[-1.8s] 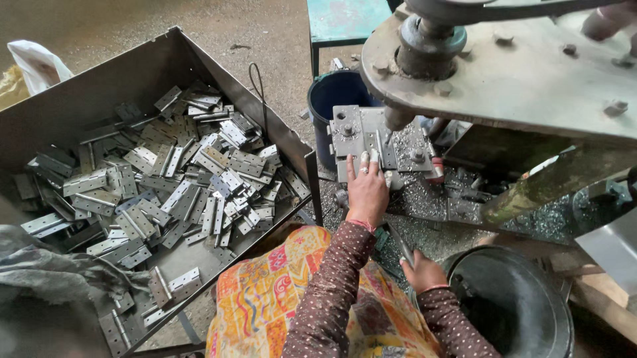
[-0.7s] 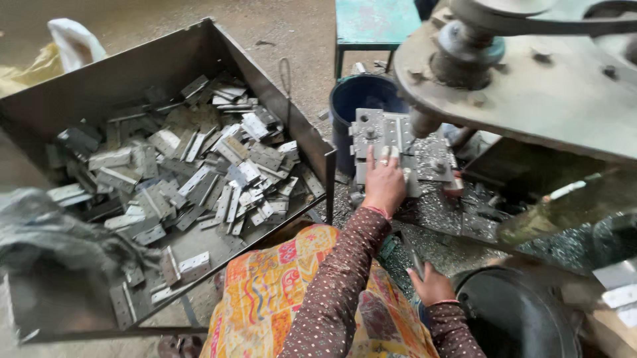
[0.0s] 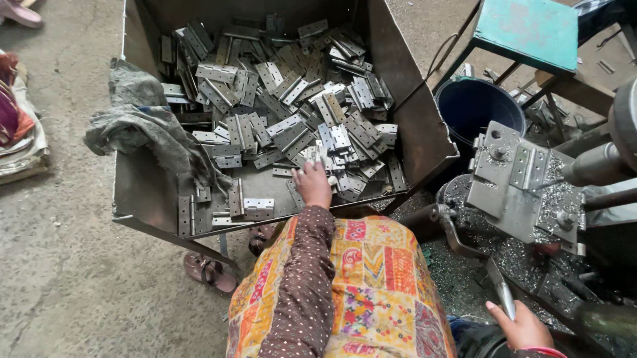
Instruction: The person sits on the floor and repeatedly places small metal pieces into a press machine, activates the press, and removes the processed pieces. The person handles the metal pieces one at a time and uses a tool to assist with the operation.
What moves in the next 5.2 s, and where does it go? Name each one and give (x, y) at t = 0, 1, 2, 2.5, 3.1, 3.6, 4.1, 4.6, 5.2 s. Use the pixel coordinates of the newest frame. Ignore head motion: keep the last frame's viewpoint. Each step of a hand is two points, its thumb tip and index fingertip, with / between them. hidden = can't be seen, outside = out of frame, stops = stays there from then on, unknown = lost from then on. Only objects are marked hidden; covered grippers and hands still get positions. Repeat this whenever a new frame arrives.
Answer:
steel press lever handle: (503, 291) (476, 275) (472, 272) (473, 274) (473, 276) (481, 275) (479, 274) (477, 274) (474, 277)
steel hinge: (315, 162) (507, 202) (509, 184) (513, 178) (514, 179) (514, 179) (508, 199) (514, 181) (514, 182)
left hand: (324, 168)/(317, 161) (490, 224)/(507, 199) (499, 205)/(495, 198) (507, 203)/(496, 196) (506, 208)/(491, 205) (520, 200)/(509, 182) (509, 219)/(501, 203) (514, 204)/(499, 195) (511, 203)/(501, 197)
right hand: (489, 306)/(504, 315) (464, 283)/(483, 293) (463, 285)/(478, 290) (459, 285)/(475, 294) (458, 285)/(471, 295) (468, 285)/(486, 292) (465, 285)/(485, 290) (464, 286)/(481, 292) (458, 288)/(478, 295)

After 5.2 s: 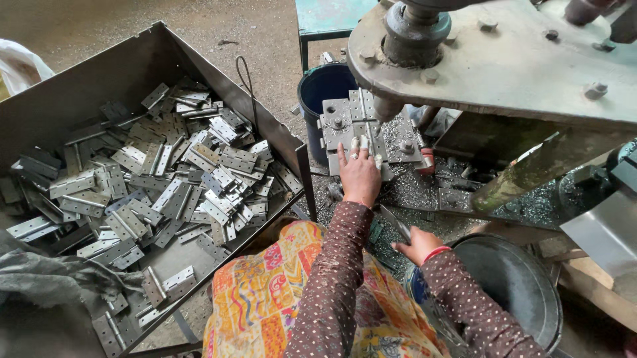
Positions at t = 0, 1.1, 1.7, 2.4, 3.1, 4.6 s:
steel press lever handle: (401, 229) (404, 232) (403, 231) (400, 240) stops
left hand: (375, 158)/(369, 156) (377, 162)/(371, 163) (374, 168)/(369, 166) (374, 162)/(370, 161) (380, 168)/(372, 170) (370, 163)/(366, 162)
right hand: (394, 246)/(413, 242) (395, 249)/(414, 245) (397, 249)/(415, 245) (397, 251)/(409, 245) (390, 250)/(402, 247) (391, 253)/(403, 252)

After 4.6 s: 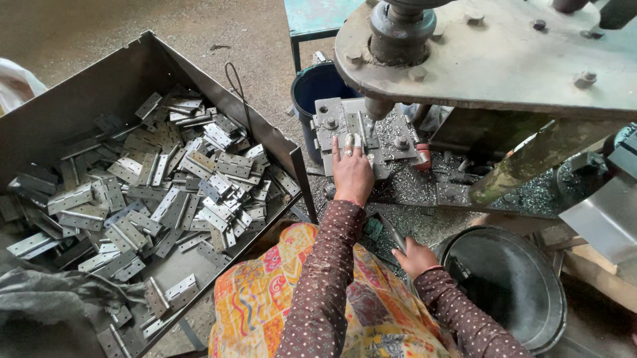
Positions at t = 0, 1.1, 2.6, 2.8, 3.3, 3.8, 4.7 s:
steel press lever handle: (396, 238) (406, 226) (406, 226) (401, 236) (401, 228) (402, 226) (401, 238)
steel hinge: (360, 130) (377, 179) (365, 151) (365, 146) (365, 147) (366, 142) (364, 130)
left hand: (365, 160)/(361, 159) (372, 198)/(368, 179) (368, 171)/(363, 160) (367, 167)/(362, 152) (368, 167)/(362, 152) (369, 167)/(364, 158) (366, 161)/(362, 157)
right hand: (391, 248)/(404, 246) (413, 211)/(430, 199) (412, 218)/(423, 210) (391, 248)/(409, 227) (392, 243)/(409, 237) (397, 244)/(413, 235) (395, 248)/(407, 243)

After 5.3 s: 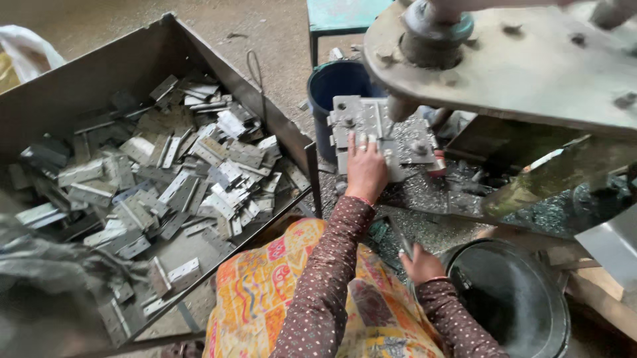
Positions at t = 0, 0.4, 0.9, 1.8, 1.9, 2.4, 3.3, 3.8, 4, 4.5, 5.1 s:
steel press lever handle: (404, 244) (428, 228) (443, 232) (419, 232) (414, 232) (404, 223) (405, 235) (405, 240) (408, 231) stops
tarnished steel hinge: hidden hidden (245, 201) (299, 169) (340, 163) (380, 161) (380, 146) (379, 140) (376, 130) (378, 128) (375, 135)
left hand: (383, 156)/(376, 140) (284, 199)/(265, 185) (262, 202)/(234, 185) (281, 174)/(275, 168) (325, 160)/(317, 155) (378, 185)/(373, 165) (380, 172)/(377, 161) (379, 164)/(375, 153) (376, 156)/(373, 157) (374, 161)/(372, 164) (381, 161)/(374, 154)
right hand: (398, 250)/(410, 245) (423, 241)/(440, 240) (437, 249)/(450, 246) (412, 244)/(430, 242) (405, 243)/(424, 241) (396, 239)/(418, 230) (400, 249)/(418, 246) (395, 250)/(409, 250) (399, 245)/(417, 242) (402, 249)/(419, 248) (407, 234)/(419, 228)

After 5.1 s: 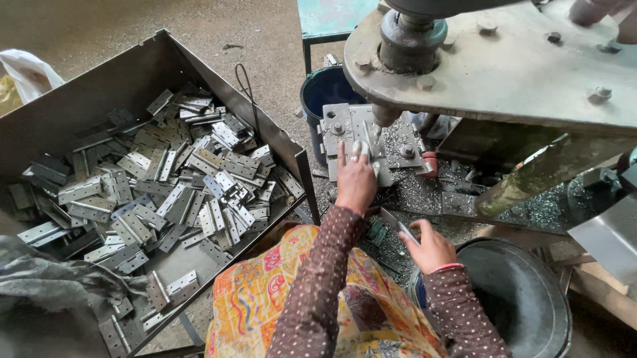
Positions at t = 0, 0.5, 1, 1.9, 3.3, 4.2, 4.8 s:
steel press lever handle: (404, 230) (401, 229) (400, 227) (401, 245) (405, 227) (401, 247) (420, 224)
tarnished steel hinge: (367, 139) (388, 176) (352, 156) (370, 154) (367, 136) (366, 126) (368, 128)
left hand: (374, 164)/(367, 158) (380, 187)/(380, 182) (349, 175)/(338, 158) (372, 178)/(367, 164) (374, 164)/(368, 159) (373, 167)/(369, 167) (305, 234)/(301, 217)
right hand: (404, 236)/(417, 230) (407, 224)/(424, 212) (408, 228)/(421, 216) (392, 259)/(409, 243) (398, 244)/(417, 239) (395, 255)/(408, 248) outside

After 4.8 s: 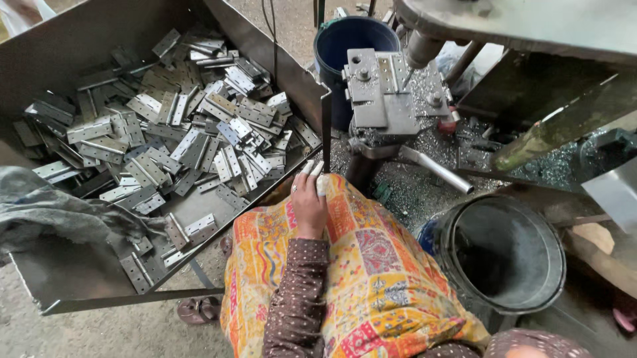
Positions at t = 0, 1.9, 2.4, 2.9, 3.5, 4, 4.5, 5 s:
steel press lever handle: (443, 173) (443, 173) (443, 173) (443, 173) (443, 173) (423, 170) (427, 184) (416, 186)
steel hinge: (223, 166) (234, 165) (240, 171) (229, 175) (397, 120) (404, 120) (419, 138) (401, 109)
left hand: (321, 184)/(317, 167) (255, 182)/(236, 178) (253, 183)/(238, 188) (240, 179)/(231, 176) (387, 138)/(368, 126) (397, 143)/(400, 127) (419, 164)/(419, 145) (394, 142)/(390, 123)

